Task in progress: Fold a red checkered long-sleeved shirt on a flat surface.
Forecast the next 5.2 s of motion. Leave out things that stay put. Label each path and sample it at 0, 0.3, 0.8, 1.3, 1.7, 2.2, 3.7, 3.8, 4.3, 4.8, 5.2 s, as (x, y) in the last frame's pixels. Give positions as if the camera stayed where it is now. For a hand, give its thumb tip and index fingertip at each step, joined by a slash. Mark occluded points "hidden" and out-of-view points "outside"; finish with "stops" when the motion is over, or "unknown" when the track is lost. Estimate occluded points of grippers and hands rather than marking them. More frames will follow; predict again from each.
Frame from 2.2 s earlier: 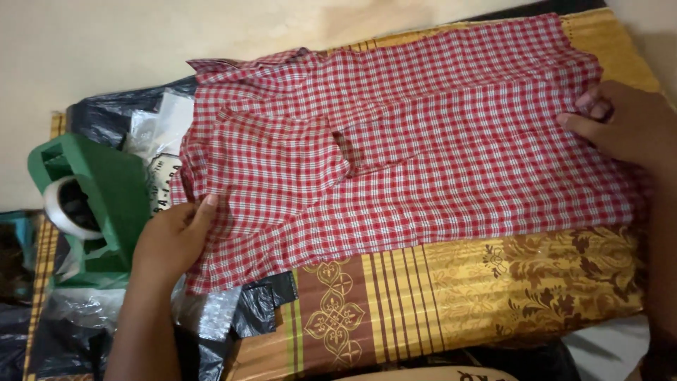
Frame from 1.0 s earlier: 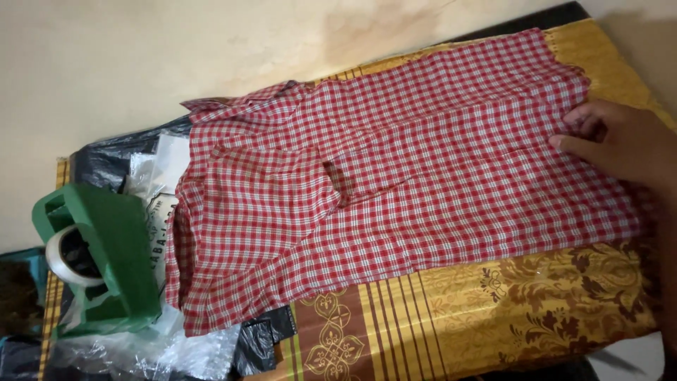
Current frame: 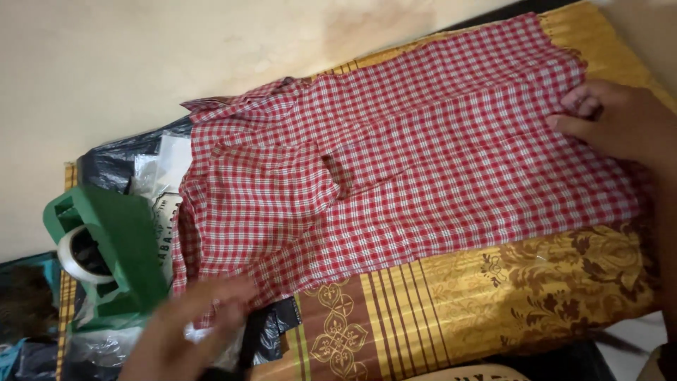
red checkered shirt: (400, 173) (403, 172) (405, 170) (406, 165) (405, 169) (404, 172) (403, 169) (400, 168) (392, 171) (399, 171) (387, 182)
left hand: (234, 291)/(246, 266) (236, 213)/(234, 197) (236, 218)/(230, 194) (245, 255)/(217, 269) (249, 266)/(216, 271) (233, 243)/(219, 274) (220, 228)/(200, 273) (220, 231)/(205, 272) (207, 207)/(199, 233) (219, 158)/(219, 167) (190, 219)/(195, 216)
right hand: (551, 124)/(569, 111) (557, 126)/(575, 113) (574, 123)/(599, 100) (591, 149)/(640, 134) (592, 158)/(618, 133) (590, 141)/(628, 123) (580, 110)/(626, 86) (572, 103)/(611, 74) (364, 138)/(361, 136) (305, 171)/(308, 157) (309, 181)/(305, 180)

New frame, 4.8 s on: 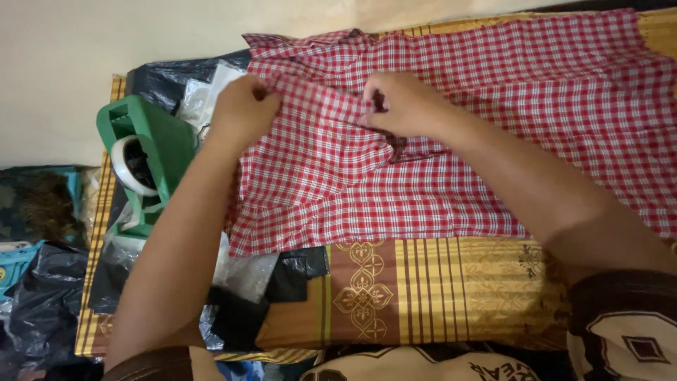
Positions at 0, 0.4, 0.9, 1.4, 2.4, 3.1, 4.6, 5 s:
red checkered shirt: (457, 140) (452, 142) (451, 133) (456, 139) (456, 139) (459, 137) (458, 154) (455, 155)
left hand: (277, 94)/(275, 104) (250, 143)/(255, 140) (307, 178)/(296, 155) (319, 181)/(315, 161) (286, 162)/(283, 141) (269, 174)/(213, 192) (302, 174)/(288, 177) (310, 179)/(298, 185)
right hand: (361, 123)/(366, 109) (369, 130)/(366, 127) (414, 185)/(403, 149) (631, 98)/(655, 91) (645, 97)/(667, 116) (641, 144)/(663, 122) (617, 128)/(638, 141) (588, 145)/(602, 144)

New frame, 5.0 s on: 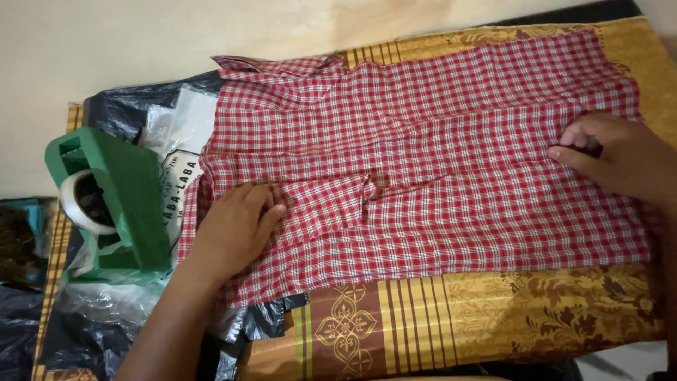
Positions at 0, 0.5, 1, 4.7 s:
red checkered shirt: (427, 173) (430, 170) (427, 171) (442, 180)
left hand: (281, 208)/(271, 214) (281, 229)/(273, 213) (278, 224)/(271, 213) (277, 203)/(273, 180)
right hand: (554, 155)/(566, 153) (560, 155)/(568, 149) (559, 156)/(568, 147) (576, 162)/(585, 164)

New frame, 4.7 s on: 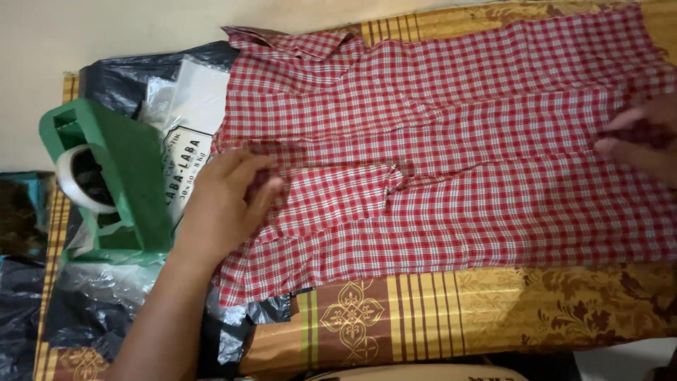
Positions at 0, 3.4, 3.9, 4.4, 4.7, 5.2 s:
left hand: (279, 182)/(275, 158) (290, 214)/(286, 213) (290, 222)/(283, 207) (305, 219)/(301, 200) (351, 259)/(341, 186) (349, 262)/(312, 166)

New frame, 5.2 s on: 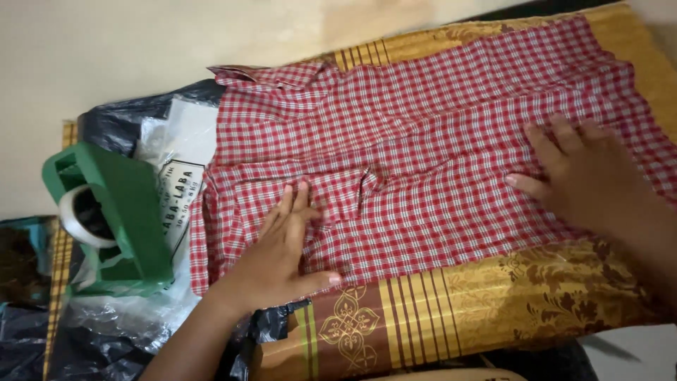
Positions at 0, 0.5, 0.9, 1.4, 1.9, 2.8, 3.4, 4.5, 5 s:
left hand: (341, 274)/(298, 181) (300, 239)/(306, 215) (301, 240)/(305, 218) (301, 240)/(305, 215) (301, 239)/(305, 214) (302, 237)/(312, 210) (305, 237)/(313, 209) (304, 239)/(312, 210) (304, 248)/(311, 206)
right hand: (518, 186)/(532, 124) (519, 154)/(523, 139) (529, 150)/(533, 140) (527, 150)/(527, 138) (592, 102)/(576, 99) (605, 130)/(623, 118) (621, 96)/(621, 95) (586, 101)/(565, 100) (562, 114)/(548, 142)

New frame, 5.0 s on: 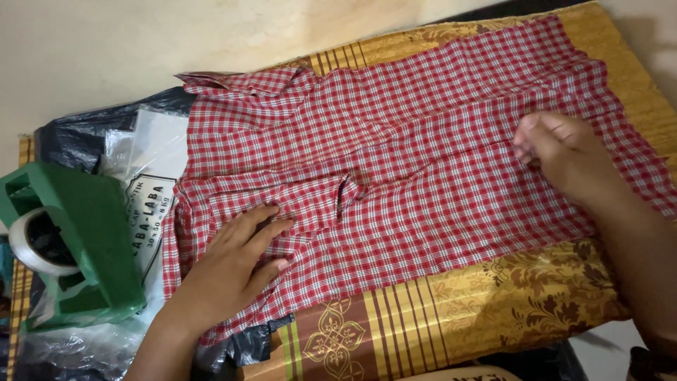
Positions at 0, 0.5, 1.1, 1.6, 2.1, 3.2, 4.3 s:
red checkered shirt: (410, 176) (410, 176) (409, 176) (406, 176) (410, 173) (406, 168) (397, 160)
left hand: (286, 263)/(293, 220) (286, 264)/(292, 224) (285, 267)/(291, 225) (279, 267)/(283, 220) (213, 227)/(205, 228) (233, 231)/(202, 240) (231, 97)/(208, 90)
right hand: (527, 124)/(516, 151) (502, 150)/(486, 154) (494, 161)/(480, 156) (493, 178)/(491, 159) (568, 112)/(605, 99) (564, 94)/(575, 63) (516, 25)/(524, 14)

